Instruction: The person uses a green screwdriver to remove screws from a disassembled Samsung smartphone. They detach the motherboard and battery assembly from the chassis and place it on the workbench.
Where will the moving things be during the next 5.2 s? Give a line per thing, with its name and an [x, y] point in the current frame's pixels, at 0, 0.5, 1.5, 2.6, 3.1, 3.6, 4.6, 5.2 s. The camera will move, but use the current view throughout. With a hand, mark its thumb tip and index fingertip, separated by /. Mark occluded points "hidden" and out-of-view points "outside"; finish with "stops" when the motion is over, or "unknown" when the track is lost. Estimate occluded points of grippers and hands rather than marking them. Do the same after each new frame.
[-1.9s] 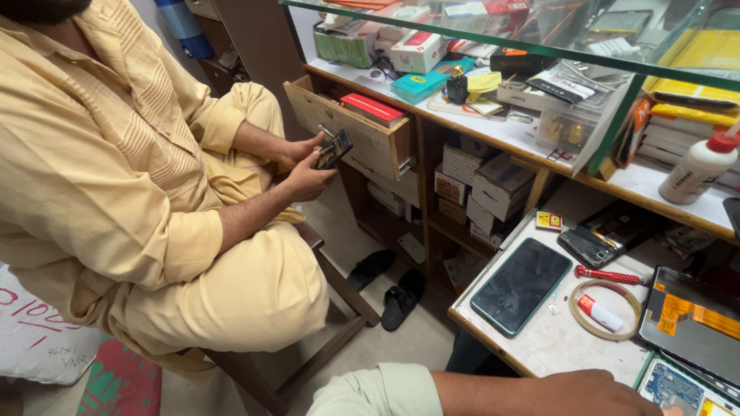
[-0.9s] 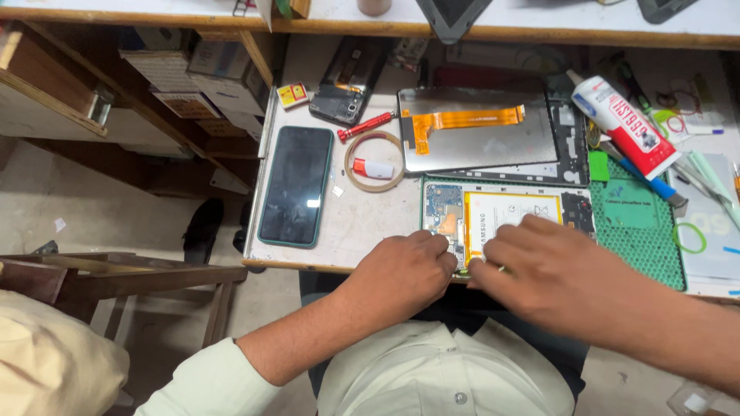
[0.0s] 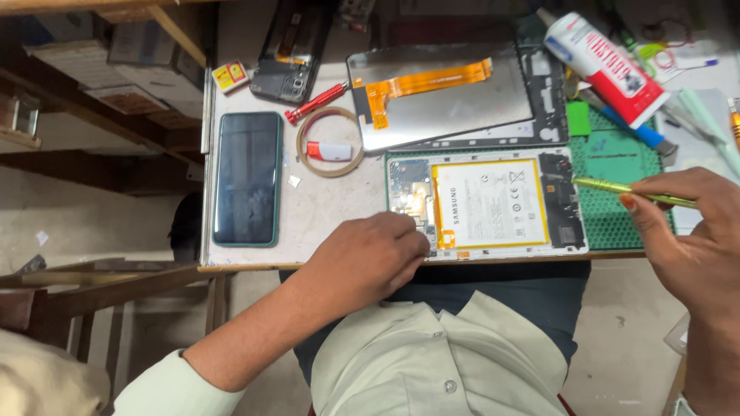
green screwdriver: [630, 191] [546, 221] [515, 219] [510, 218] [501, 220] [492, 222] stops
left hand: [416, 263]/[413, 250] [405, 264]/[398, 221] [405, 277]/[396, 227] [407, 275]/[394, 225] [406, 275]/[395, 225] [408, 274]/[397, 225] [406, 278]/[401, 228] [404, 278]/[401, 234]
right hand: [625, 198]/[641, 192] [544, 224]/[560, 217] [523, 220]/[524, 211] [532, 218]/[526, 206] [529, 217]/[513, 210] [517, 221]/[503, 210] [516, 221]/[508, 213] [507, 227]/[503, 217]

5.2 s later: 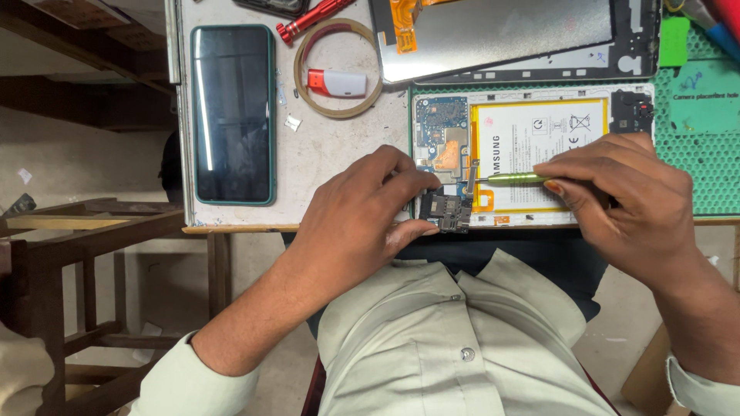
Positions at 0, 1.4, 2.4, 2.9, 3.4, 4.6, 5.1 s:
green screwdriver: [534, 179] outside [728, 109] [730, 108] [694, 105] outside outside
display panel with orange flex cable: [493, 21] [493, 21] outside outside outside [270, 5] outside
small black board cover with metal shield: [445, 210] outside [637, 7] stops
left hand: [425, 238]/[424, 187] [607, 26]/outside [455, 78]/outside [432, 68]/outside [364, 76]/outside [292, 51]/outside [309, 53]/outside
right hand: [550, 180]/[549, 168] outside [734, 110]/outside [739, 108]/outside [706, 107]/[706, 106] outside outside

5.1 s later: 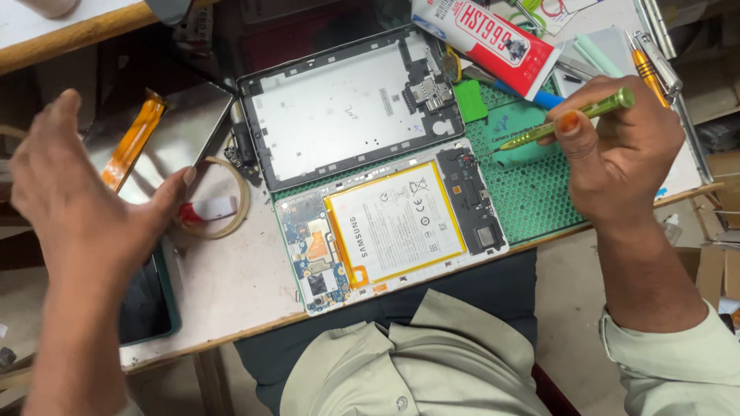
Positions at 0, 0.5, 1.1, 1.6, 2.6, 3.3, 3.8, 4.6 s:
green screwdriver: [562, 124] [539, 124] [502, 121] [479, 138] [462, 137] [446, 147] [434, 154] [431, 134]
opened Samsung chassis with battery and motherboard: [391, 224] [393, 218] [382, 226] [372, 240] [371, 238] [372, 239] [375, 237] [379, 218]
left hand: [193, 182]/[83, 105] [424, 291]/[410, 182] [398, 294]/[385, 203] [389, 306]/[375, 200] [400, 304]/[370, 200] [431, 207]/[415, 160] [430, 177]/[424, 160] [420, 170]/[419, 150]
right hand: [564, 125]/[568, 116] [533, 120]/[543, 115] [489, 114]/[504, 116] [463, 137]/[476, 130] [449, 161]/[438, 109] [461, 154]/[497, 120] [462, 161]/[452, 139] [425, 140]/[412, 124]

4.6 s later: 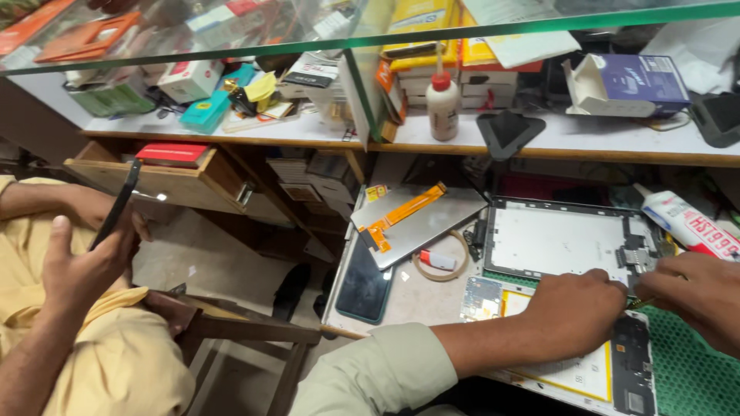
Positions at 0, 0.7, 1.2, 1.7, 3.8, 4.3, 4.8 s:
green screwdriver: [636, 300] [726, 318] outside outside hidden hidden hidden
opened Samsung chassis with battery and motherboard: [555, 344] [555, 350] [555, 350] [555, 353] [523, 322] stops
left hand: [607, 327]/[610, 309] [614, 310]/[607, 296] [562, 254]/[567, 244] [592, 357]/[598, 295] outside/[75, 168] [53, 198]/[110, 172] [615, 331]/[634, 302]
right hand: [627, 302]/[618, 284] [689, 325]/[693, 305] outside [736, 347]/outside unknown

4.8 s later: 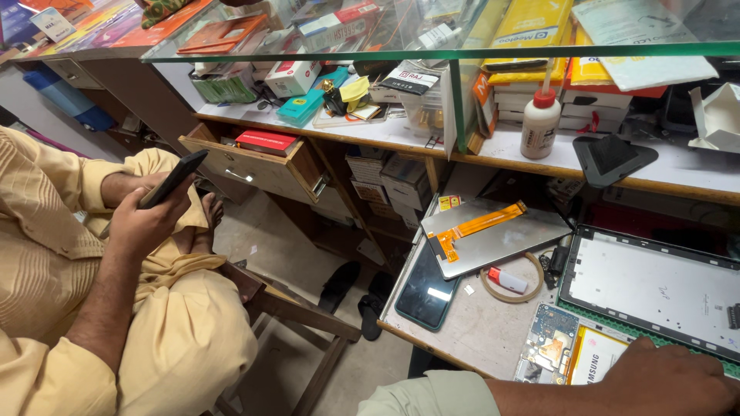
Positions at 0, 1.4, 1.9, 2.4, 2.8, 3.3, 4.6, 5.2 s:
opened Samsung chassis with battery and motherboard: [599, 361] hidden hidden [649, 405] stops

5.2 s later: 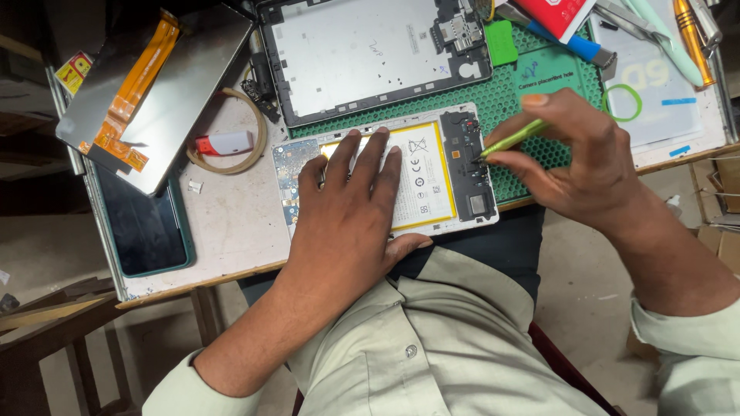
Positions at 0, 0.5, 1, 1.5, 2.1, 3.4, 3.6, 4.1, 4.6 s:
green screwdriver: [515, 139] [494, 143] [484, 153] [492, 149] [499, 150] [605, 89] [593, 84] [559, 86] [557, 86]
left hand: [425, 244]/[389, 153] [420, 246]/[390, 152] [442, 228]/[421, 139] [467, 176]/[468, 159] [456, 160]/[459, 156] [421, 112]/[425, 73] [434, 200]/[428, 126] [434, 230]/[412, 165] [428, 235]/[407, 168]
right hand: [492, 157]/[534, 104] [496, 166]/[522, 125] [497, 158]/[527, 121] [533, 160]/[580, 131] [538, 165]/[522, 146] [590, 86]/[601, 83] [602, 82]/[601, 82] [563, 78]/[565, 78] [558, 85]/[561, 73]

